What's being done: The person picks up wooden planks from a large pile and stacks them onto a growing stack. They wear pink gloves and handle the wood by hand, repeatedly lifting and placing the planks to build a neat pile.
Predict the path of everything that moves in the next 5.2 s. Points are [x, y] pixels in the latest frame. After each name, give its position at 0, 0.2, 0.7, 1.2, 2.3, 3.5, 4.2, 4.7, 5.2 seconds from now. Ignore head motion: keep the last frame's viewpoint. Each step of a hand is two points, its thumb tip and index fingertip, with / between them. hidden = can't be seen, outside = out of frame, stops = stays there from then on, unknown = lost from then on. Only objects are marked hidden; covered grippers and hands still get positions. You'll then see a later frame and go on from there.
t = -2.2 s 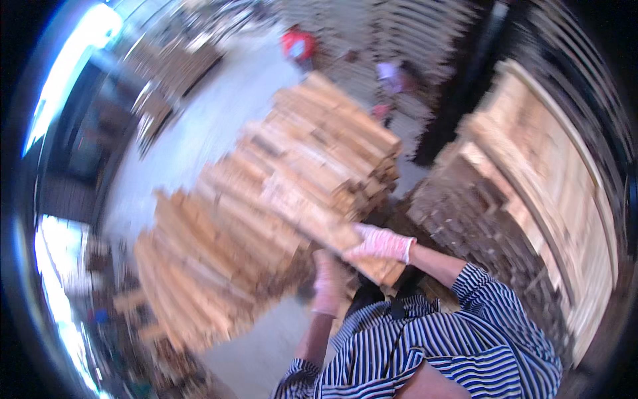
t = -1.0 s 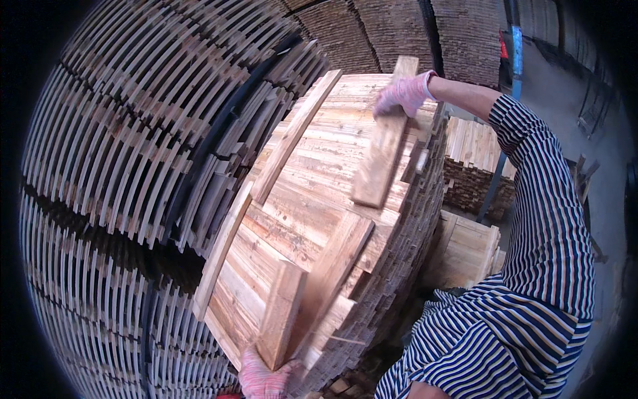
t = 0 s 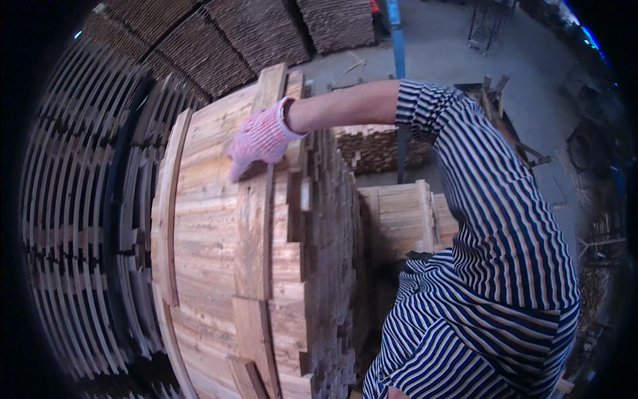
wide wooden plank with knots: [255, 195] [258, 164] stops
long rough wooden plank: [247, 379] [234, 357] [204, 294] [185, 229] [206, 211] [206, 209] [199, 220] [192, 204] [173, 207]
long blue square metal tube: [401, 70] [401, 70] [401, 70] [390, 45] [267, 85] [265, 105] [267, 138] [260, 124] [252, 114]
left hand: outside [273, 381]/[237, 373] [220, 277]/[182, 269] [215, 249]/[179, 259] [230, 232]/[190, 243] [228, 231]/[187, 240] [210, 235]/[197, 253] [215, 225]/[176, 234] [164, 160]/[159, 197]
right hand: [269, 160]/[238, 182] [269, 157]/[223, 151] [359, 29]/[379, 15] [388, 13]/[414, 8] [277, 95]/[262, 85] [279, 120]/[257, 122] [306, 136]/[267, 133] [306, 128]/[271, 120] [282, 93]/[278, 79]

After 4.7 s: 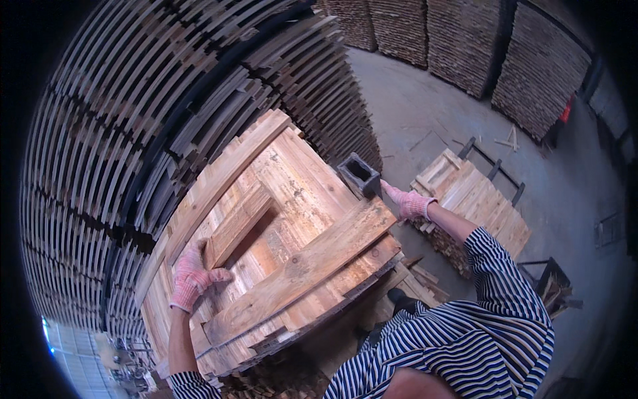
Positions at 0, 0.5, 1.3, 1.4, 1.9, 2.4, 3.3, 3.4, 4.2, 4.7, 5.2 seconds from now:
long rough wooden plank: [233, 229] [202, 263] [335, 186] [333, 186] [324, 192] [294, 210] [323, 196] [327, 192] [328, 178] [326, 190] [297, 210]
long blue square metal tube: [365, 182] [367, 164] [363, 164] [361, 166] [349, 174] [344, 199] [363, 198] [378, 191] [413, 162] [365, 168] [364, 183]
left hand: [234, 278]/[206, 240] [209, 227]/[200, 222] [298, 146]/[298, 144] [297, 145]/[299, 144] [286, 154]/[279, 149] [270, 159]/[253, 152] [274, 170]/[266, 163] [276, 169]/[267, 161] [279, 158]/[261, 154] [286, 157]/[266, 150] [266, 169]/[252, 160]
right hand: [399, 221]/[381, 180] [410, 175]/[423, 151] [357, 161]/[346, 158] [356, 161]/[345, 159] [352, 167]/[337, 167] [349, 181]/[340, 170] [379, 216]/[358, 185] [386, 215]/[367, 185] [410, 205]/[407, 201] [362, 195]/[357, 184] [375, 217]/[361, 186]

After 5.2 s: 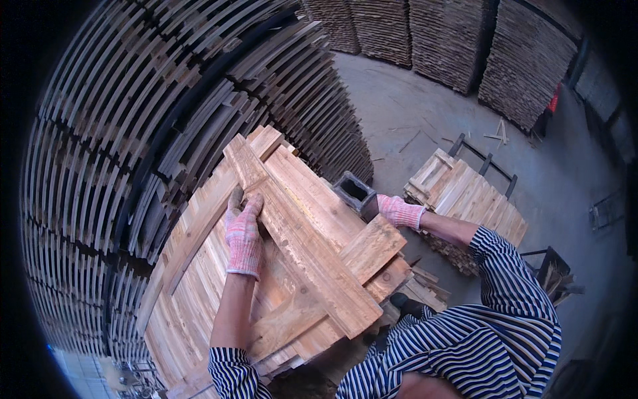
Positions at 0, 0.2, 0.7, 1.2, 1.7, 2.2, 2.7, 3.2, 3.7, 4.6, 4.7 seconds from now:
long rough wooden plank: [296, 234] [292, 235] [313, 208] [327, 195] [337, 176] [298, 210] [291, 229] [314, 218] [333, 193] [324, 189] [316, 203]
long blue square metal tube: [361, 198] [356, 199] [348, 201] [369, 179] [387, 146] [348, 205] [349, 220] [358, 209] [398, 172] [378, 176] [375, 180]
left hand: [260, 195]/[245, 185] [257, 190]/[243, 183] [271, 160]/[253, 159] [275, 151]/[258, 149] [279, 145]/[264, 144] [272, 151]/[258, 150] [265, 162]/[250, 160] [261, 168]/[247, 162] [274, 160]/[258, 157] [269, 161]/[254, 154] [265, 166]/[251, 158]
right hand: [376, 234]/[358, 203] [374, 231]/[356, 198] [374, 228]/[358, 202] [385, 222]/[373, 196] [387, 216]/[377, 194] [373, 227]/[358, 201] [375, 242]/[356, 212] [377, 242]/[358, 218] [393, 221]/[391, 213] [379, 228]/[375, 212] [378, 228]/[374, 212]

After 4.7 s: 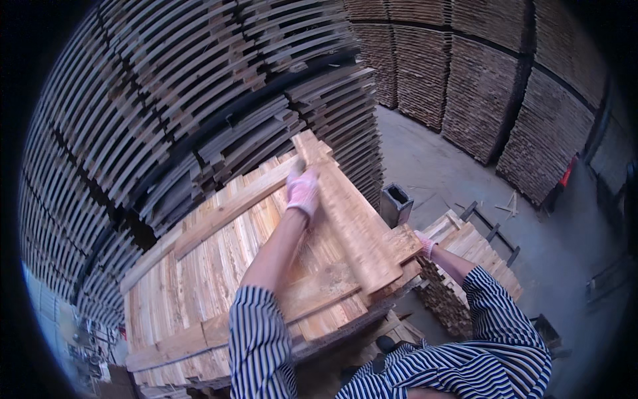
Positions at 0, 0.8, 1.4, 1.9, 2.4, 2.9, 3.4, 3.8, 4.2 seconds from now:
long rough wooden plank: [346, 211] [270, 259] [290, 255] [292, 253] [275, 257] [272, 256] [276, 259] [272, 253] [272, 244]
long blue square metal tube: [397, 207] [402, 181] [381, 201] [382, 187] [383, 164] [354, 196] [367, 178] [353, 160] [334, 146]
left hand: [313, 167]/[301, 160] [250, 217]/[244, 212] [266, 217]/[250, 209] [268, 215]/[253, 206] [266, 216]/[251, 208] [259, 219]/[240, 212] stops
right hand: [392, 249]/[389, 236] [406, 206]/[398, 189] [391, 241]/[383, 217] [391, 218]/[383, 196] [385, 183]/[377, 161] [361, 215]/[357, 191] [361, 192]/[368, 165] [344, 173]/[358, 153] [336, 159]/[347, 138]

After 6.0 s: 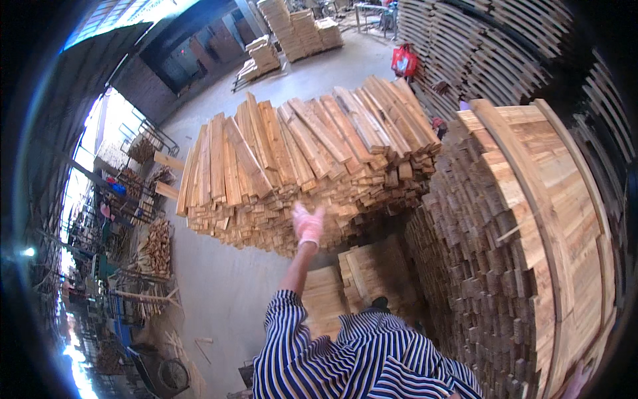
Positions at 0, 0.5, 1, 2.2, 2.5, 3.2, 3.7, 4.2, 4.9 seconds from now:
long rough wooden plank: hidden hidden [539, 72] hidden hidden hidden hidden hidden [584, 260]
tan wooden plank: [247, 155] [247, 155] [244, 152] [302, 129] [300, 145] [342, 133] [478, 90] [533, 138] [513, 124]
pale wooden plank: hidden hidden hidden hidden [310, 147] [350, 137] [488, 94] [500, 155] [520, 155]
brown wooden plank: hidden hidden hidden [323, 132] [324, 139] [360, 140] [546, 142] [581, 264] [542, 182]
left hand: [323, 207]/[297, 201] [275, 178]/[245, 182] [270, 180]/[245, 185] [327, 159]/[301, 160] [328, 165]/[321, 169] [340, 128]/[354, 133] [504, 73]/[501, 88] [543, 152]/[539, 141] [525, 125]/[510, 112]

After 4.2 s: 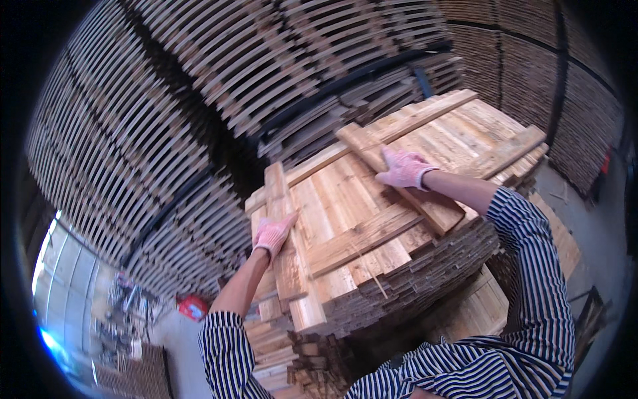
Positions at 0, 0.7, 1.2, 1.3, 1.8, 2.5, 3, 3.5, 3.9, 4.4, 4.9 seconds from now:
long rough wooden plank: hidden [395, 177] [395, 177] [395, 177] [391, 180] [336, 221] [342, 202] hidden hidden hidden hidden
tan wooden plank: [284, 231] [271, 252] [266, 256] [266, 257] [254, 264] [268, 257] [271, 267] hidden hidden hidden hidden
pale wooden plank: [301, 274] [301, 252] [295, 251] [294, 252] [290, 247] [290, 247] [290, 247] hidden hidden hidden hidden
brown wooden plank: [399, 180] [327, 235] [312, 239] [312, 240] [305, 238] [305, 238] [305, 238] hidden hidden hidden hidden
left hand: [297, 222]/[286, 220] [272, 239]/[258, 247] [269, 245]/[266, 245] [268, 245]/[268, 246] [307, 321]/[287, 278] [266, 235]/[272, 236] [228, 262]/[225, 256] outside outside outside outside
right hand: [383, 179]/[389, 153] [305, 223]/[321, 206] [293, 225]/[304, 199] [292, 224]/[305, 199] [361, 186]/[364, 158] [315, 205]/[325, 193] [307, 204]/[306, 185] [273, 270]/[250, 253] outside/[276, 397] outside outside

